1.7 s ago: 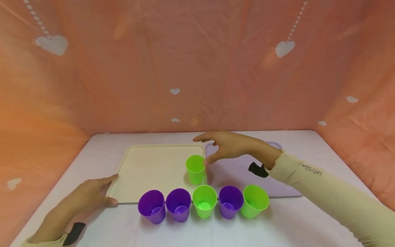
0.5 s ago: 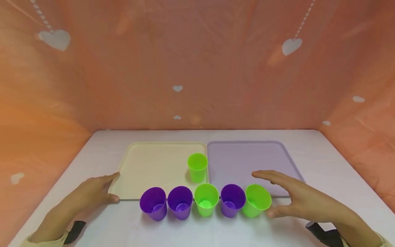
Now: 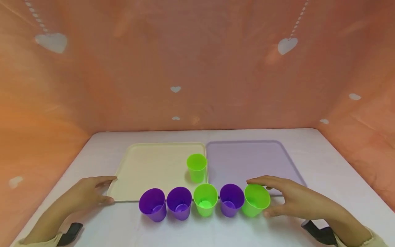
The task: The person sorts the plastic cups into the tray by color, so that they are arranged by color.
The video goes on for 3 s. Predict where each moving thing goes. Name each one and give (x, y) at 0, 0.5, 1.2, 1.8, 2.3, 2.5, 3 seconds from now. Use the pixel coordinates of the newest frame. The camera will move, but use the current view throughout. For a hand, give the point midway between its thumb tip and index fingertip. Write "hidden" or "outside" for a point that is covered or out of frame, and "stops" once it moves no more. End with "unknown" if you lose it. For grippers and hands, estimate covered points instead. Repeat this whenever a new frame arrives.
green plastic cup: (256, 200) (256, 200) (265, 184) (255, 177) (230, 168) (218, 166) (196, 162)
right hand: (254, 197) (252, 198) (260, 182) (250, 174) (223, 167) (212, 164) (191, 160)

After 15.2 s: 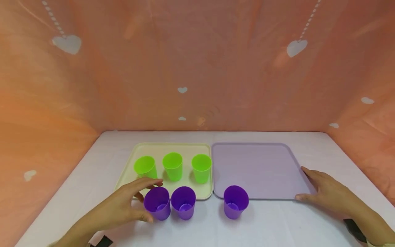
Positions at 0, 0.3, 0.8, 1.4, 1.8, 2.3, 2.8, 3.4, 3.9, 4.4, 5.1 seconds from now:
purple plastic cup: (157, 203) (158, 203) (158, 204) (149, 195) (141, 189) (142, 187) (154, 184) (168, 178) (175, 170) (183, 161) (203, 159)
left hand: (156, 200) (157, 200) (157, 202) (145, 193) (138, 186) (138, 185) (153, 181) (167, 174) (175, 167) (184, 159) (203, 156)

